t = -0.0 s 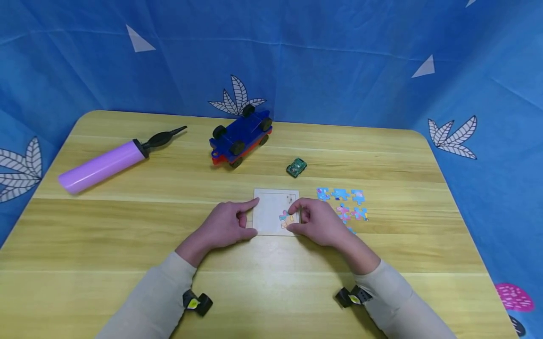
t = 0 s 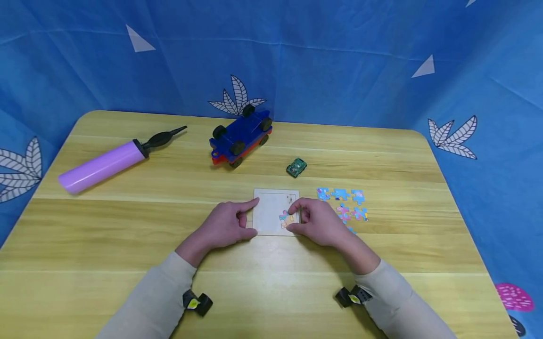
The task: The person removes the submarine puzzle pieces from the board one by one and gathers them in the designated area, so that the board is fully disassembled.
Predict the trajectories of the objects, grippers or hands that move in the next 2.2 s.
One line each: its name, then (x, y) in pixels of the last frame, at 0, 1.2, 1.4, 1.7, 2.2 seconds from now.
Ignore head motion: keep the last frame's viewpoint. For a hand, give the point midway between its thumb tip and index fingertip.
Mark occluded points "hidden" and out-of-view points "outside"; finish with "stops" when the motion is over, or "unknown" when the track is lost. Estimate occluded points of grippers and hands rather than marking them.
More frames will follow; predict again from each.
yellow and blue puzzle piece: (287, 221) (323, 221) (335, 224) (352, 227) (364, 231)
right hand: (290, 221) (326, 223) (338, 225) (354, 228) (365, 232)

